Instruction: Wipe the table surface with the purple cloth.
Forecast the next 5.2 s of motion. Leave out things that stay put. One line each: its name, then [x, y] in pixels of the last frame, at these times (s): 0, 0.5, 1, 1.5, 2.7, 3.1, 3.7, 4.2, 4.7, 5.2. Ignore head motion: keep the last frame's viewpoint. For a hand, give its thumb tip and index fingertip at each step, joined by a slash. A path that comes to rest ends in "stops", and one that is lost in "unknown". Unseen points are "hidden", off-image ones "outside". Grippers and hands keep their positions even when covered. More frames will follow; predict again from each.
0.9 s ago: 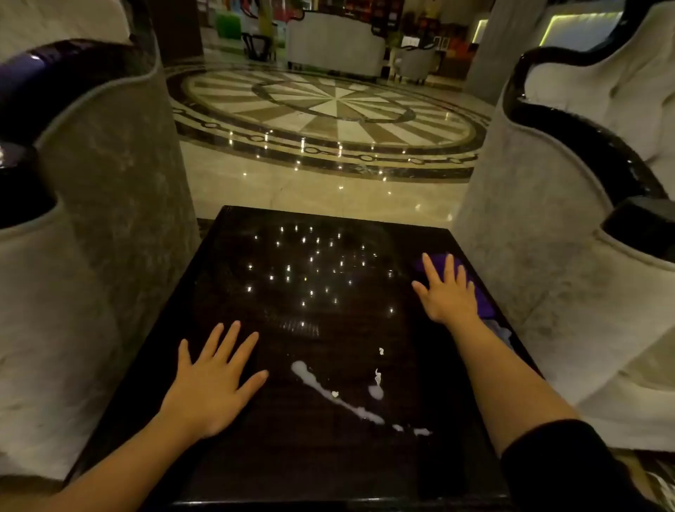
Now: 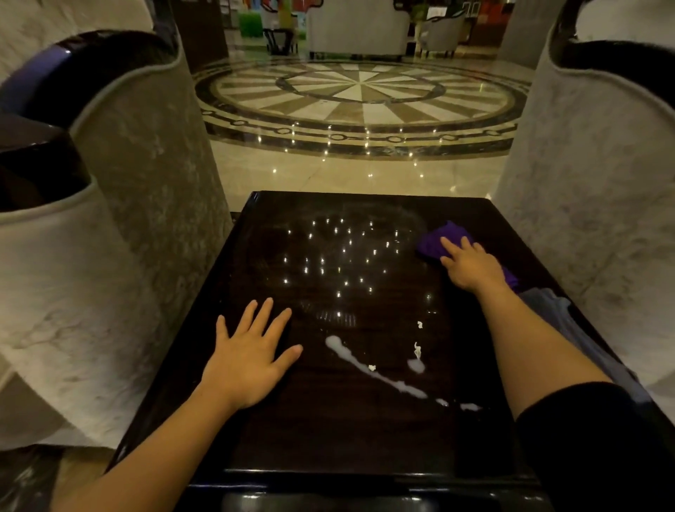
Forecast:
purple cloth: [456, 250] [372, 292] [345, 380] outside [444, 364] [424, 448] outside outside [481, 296] [453, 246]
left hand: [299, 341]/[287, 301] [298, 342]/[286, 303] [291, 340]/[286, 303] [292, 338]/[286, 303] [286, 374]/[284, 336] [285, 375]/[284, 337] [282, 376]/[281, 336] [286, 375]/[284, 335] [278, 346]/[278, 310] [267, 323]/[272, 295]
right hand: [444, 255]/[446, 235] [369, 296]/[353, 277] [343, 379]/[316, 358] [354, 501]/[320, 481] [427, 348]/[426, 311] [415, 414]/[393, 375] outside [445, 473]/[427, 430] [464, 260]/[461, 234] [456, 245]/[462, 223]

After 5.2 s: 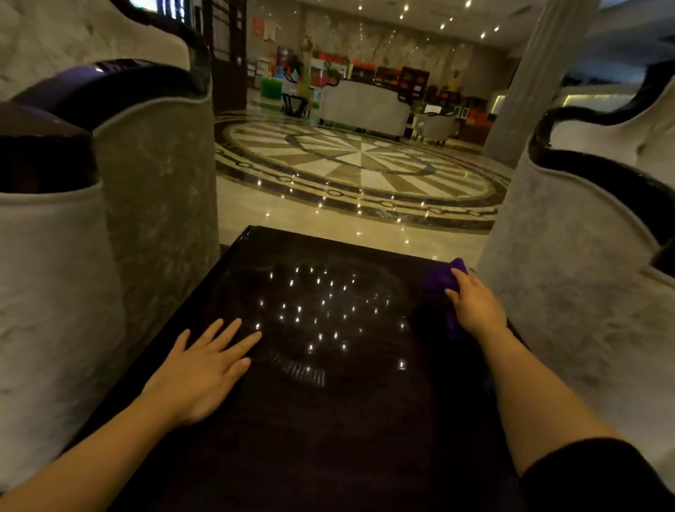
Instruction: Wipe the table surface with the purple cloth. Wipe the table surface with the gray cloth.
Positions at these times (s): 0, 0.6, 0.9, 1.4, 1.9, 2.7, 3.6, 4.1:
purple cloth: [447, 289] [509, 311] [474, 311] stops
gray cloth: [580, 430] [580, 430] [580, 430] [572, 433] [476, 412] [327, 451] [545, 422] [495, 414]
left hand: [247, 352]/[256, 322] [285, 361]/[294, 328] [255, 346]/[262, 317] [249, 354]/[255, 328] [242, 375]/[247, 340] stops
right hand: [447, 291]/[453, 270] [501, 306]/[521, 279] [481, 312]/[496, 278] [494, 369]/[522, 333] [420, 351]/[434, 313] [272, 431]/[265, 369] [484, 337]/[476, 302] [442, 361]/[449, 332]

